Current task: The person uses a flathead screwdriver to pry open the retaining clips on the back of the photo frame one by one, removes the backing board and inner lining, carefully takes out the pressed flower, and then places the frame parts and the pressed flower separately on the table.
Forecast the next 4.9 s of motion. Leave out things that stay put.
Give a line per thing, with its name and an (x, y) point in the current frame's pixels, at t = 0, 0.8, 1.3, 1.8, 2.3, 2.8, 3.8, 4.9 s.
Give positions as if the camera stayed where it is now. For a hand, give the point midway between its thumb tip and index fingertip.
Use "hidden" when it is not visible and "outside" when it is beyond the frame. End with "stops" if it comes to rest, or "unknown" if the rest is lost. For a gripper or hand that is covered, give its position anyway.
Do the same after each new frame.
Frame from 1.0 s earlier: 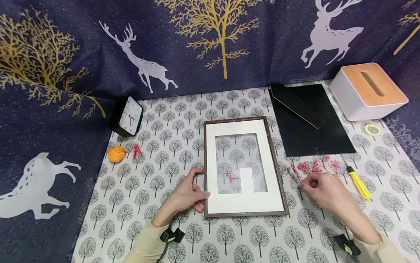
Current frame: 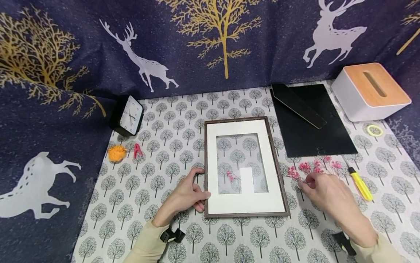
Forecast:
tiny pink pressed flower sprig: (231, 176) (231, 176) (231, 176) (231, 172) (232, 172) (241, 175) (302, 188) (292, 194)
right hand: (303, 185) (247, 178) (238, 181) (240, 180) (241, 181) (248, 185) (303, 197) (295, 200)

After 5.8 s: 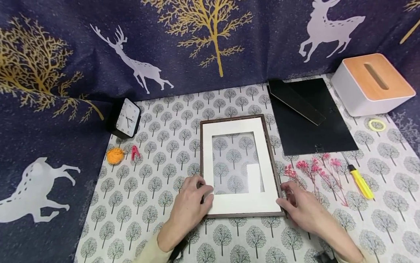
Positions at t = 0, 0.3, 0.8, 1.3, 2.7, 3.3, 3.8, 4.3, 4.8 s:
white mat board: (238, 164) (237, 163) (238, 164) (237, 165) (234, 164) (217, 149) (167, 131) (166, 134) (166, 136)
left hand: (211, 193) (214, 196) (216, 197) (214, 198) (210, 205) (181, 193) (141, 171) stops

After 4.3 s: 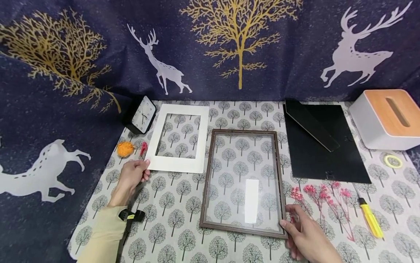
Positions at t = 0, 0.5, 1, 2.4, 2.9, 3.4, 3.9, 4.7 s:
left hand: (148, 164) (148, 167) (146, 170) (144, 172) (146, 173) (185, 182) (208, 192) (206, 192)
right hand: (281, 218) (281, 217) (281, 218) (279, 216) (279, 219) (279, 219) (281, 220) (280, 229)

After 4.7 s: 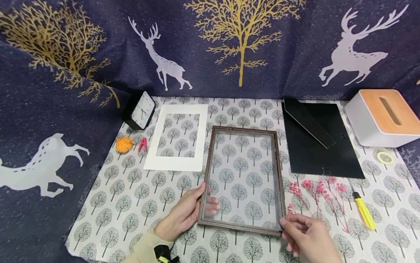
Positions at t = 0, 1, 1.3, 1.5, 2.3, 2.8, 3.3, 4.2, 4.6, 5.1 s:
clear plastic pane: (243, 177) (244, 177) (247, 174) (258, 158) (285, 103) (272, 101) (261, 112) (245, 125) stops
dark wooden photo frame: (243, 178) (243, 178) (243, 177) (242, 177) (239, 194) (238, 204) stops
left hand: (207, 188) (208, 188) (208, 188) (209, 188) (201, 212) (197, 226) (196, 230) (200, 225) stops
right hand: (280, 223) (279, 221) (289, 218) (300, 214) (336, 141) (315, 94) (294, 92) (277, 96) (273, 99) (274, 102)

